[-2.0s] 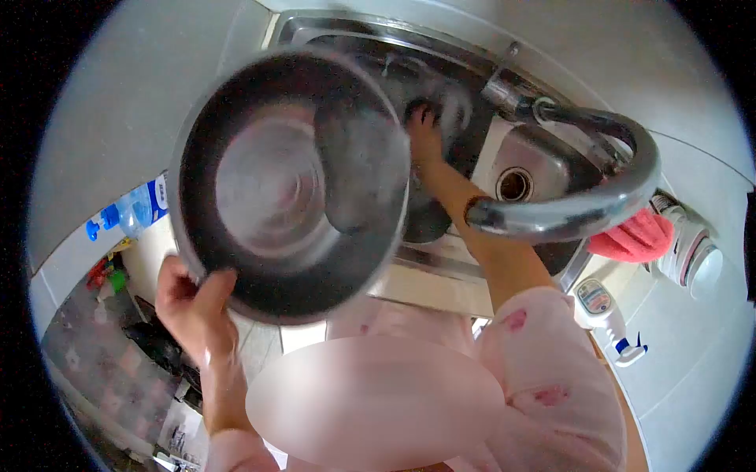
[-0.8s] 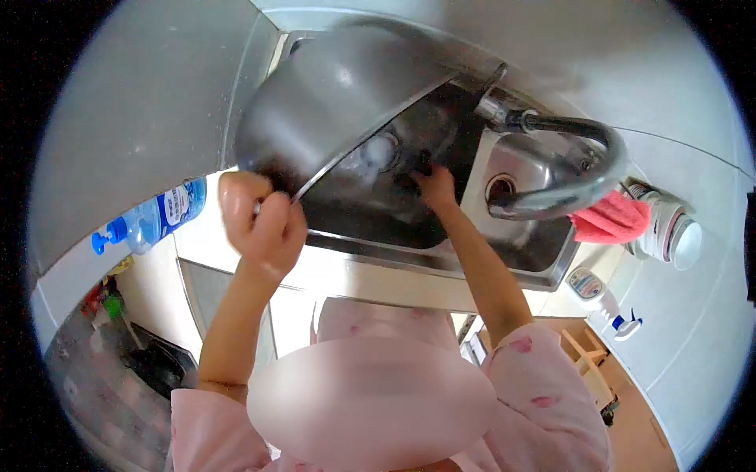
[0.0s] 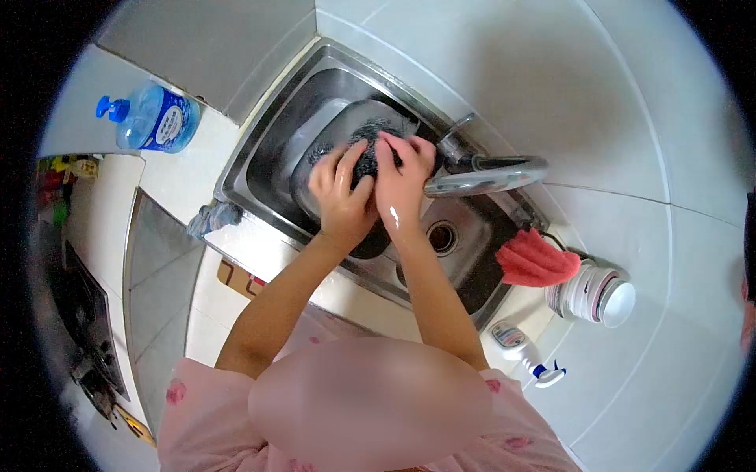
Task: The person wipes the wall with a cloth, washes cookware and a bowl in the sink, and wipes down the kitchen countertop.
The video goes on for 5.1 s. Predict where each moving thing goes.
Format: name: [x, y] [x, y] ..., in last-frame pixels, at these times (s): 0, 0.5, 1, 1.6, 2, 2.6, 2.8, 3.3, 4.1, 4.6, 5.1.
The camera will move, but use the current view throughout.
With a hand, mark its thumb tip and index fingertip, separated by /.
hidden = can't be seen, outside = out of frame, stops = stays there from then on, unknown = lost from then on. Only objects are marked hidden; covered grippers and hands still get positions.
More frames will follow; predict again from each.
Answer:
round steel basin: [345, 142] [377, 147] [380, 156] [372, 152] [373, 154] [382, 158] [368, 207] [386, 149] [387, 176] [379, 192] [379, 167]
steel wool scrubber: [372, 144] [376, 144] [385, 176] [383, 174] [385, 173] [382, 184] [378, 177] [368, 163] [342, 167] [390, 105] [313, 217]
left hand: [376, 186]/[370, 180] [397, 189]/[386, 148] [397, 203]/[396, 198] [398, 202]/[398, 195] [398, 200]/[399, 190] [390, 213]/[396, 191] [399, 156]/[402, 138] [416, 209]/[422, 178] [364, 175]/[338, 165] [421, 150]/[419, 131] [322, 159]/[322, 179]
right hand: [375, 150]/[400, 135] [396, 157]/[427, 126] [448, 115]/[449, 121] [448, 120]/[454, 127] [443, 117]/[454, 116] [372, 223]/[377, 206] [379, 244]/[374, 228] [394, 222]/[393, 205] [408, 248]/[411, 235] [410, 242]/[411, 236] [373, 216]/[376, 201]

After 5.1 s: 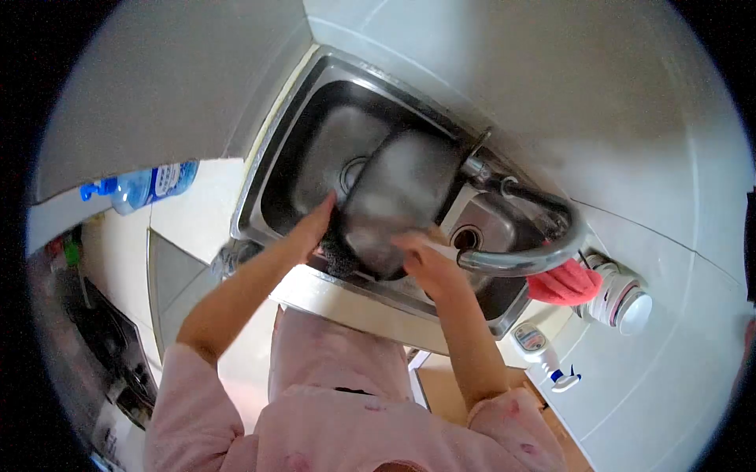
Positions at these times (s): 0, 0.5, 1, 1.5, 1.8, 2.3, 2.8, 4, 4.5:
round steel basin: [398, 198] [354, 176] [354, 176] [365, 175] [362, 174] [371, 175] [373, 180] [392, 169] [379, 191]
steel wool scrubber: [334, 251] [323, 186] [403, 205] [406, 184] [407, 175] [399, 194] [434, 189] [364, 206] [518, 234]
chrome gooseneck faucet: [558, 248] [558, 248] [558, 248] [558, 248] [558, 248] [558, 248] [558, 248] [558, 248] [538, 224]
left hand: [336, 194]/[339, 206] [328, 211]/[332, 183] [400, 205]/[391, 183] [302, 205]/[296, 192] [300, 206]/[299, 192] [318, 198]/[318, 187] [296, 181]/[287, 182] [288, 185]/[277, 193] [300, 180]/[290, 181]
right hand: [396, 246]/[398, 229] [453, 137]/[486, 128] [414, 217]/[400, 208] [327, 147]/[333, 144] [397, 187]/[405, 175] [406, 197]/[426, 164] [432, 198]/[453, 182] [368, 213]/[382, 201] [508, 233]/[514, 240]

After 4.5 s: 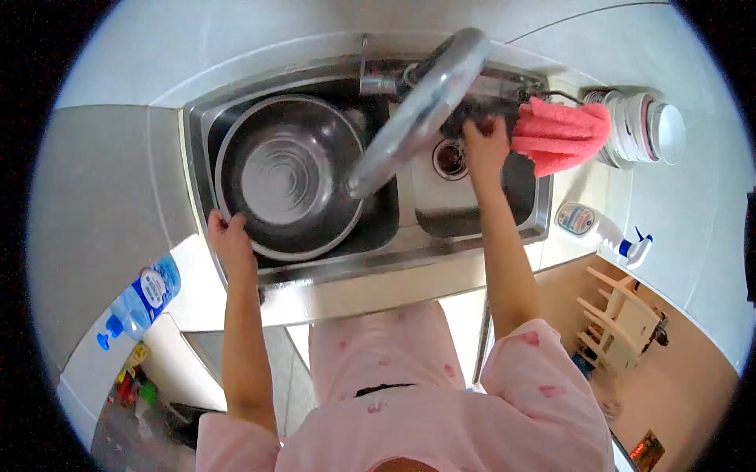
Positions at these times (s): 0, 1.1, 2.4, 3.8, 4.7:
round steel basin: [291, 177] [313, 310] stops
blue and grey checked cloth: hidden [275, 300] [330, 451] outside outside
chrome gooseneck faucet: [443, 83] [410, 92] stops
left hand: [239, 216]/[231, 223] [240, 292]/[243, 291] outside unknown
right hand: [467, 121]/[481, 124] [368, 313]/[351, 269] outside/[297, 423] [361, 452]/[341, 455] outside

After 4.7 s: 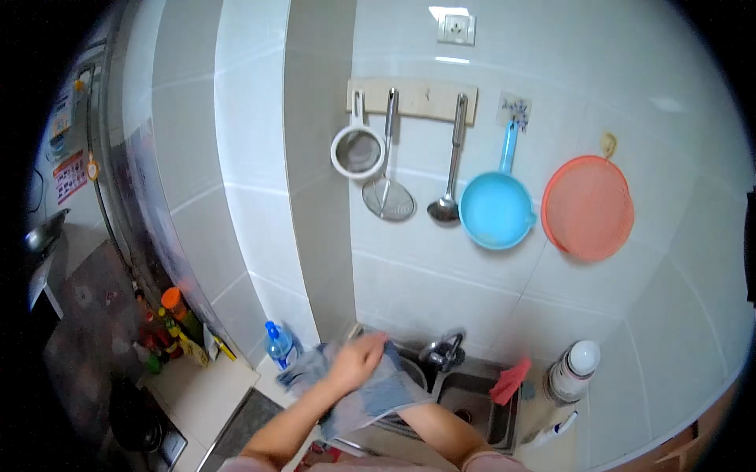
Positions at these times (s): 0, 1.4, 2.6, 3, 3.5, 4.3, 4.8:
blue and grey checked cloth: [354, 389] [384, 349] [298, 399] [358, 437] [488, 470] [412, 429] [433, 357]
left hand: [382, 350]/[385, 340] [347, 381]/[343, 366] [285, 429]/[287, 427] [355, 439]/[359, 420] [484, 471]/[501, 454] [401, 405]/[412, 397] [430, 298]/[419, 290]
right hand: [369, 344]/[355, 344] [379, 313]/[374, 305] [291, 394]/[294, 384] [358, 446]/[355, 432] outside/[501, 463] [441, 431]/[441, 414] [472, 353]/[479, 344]

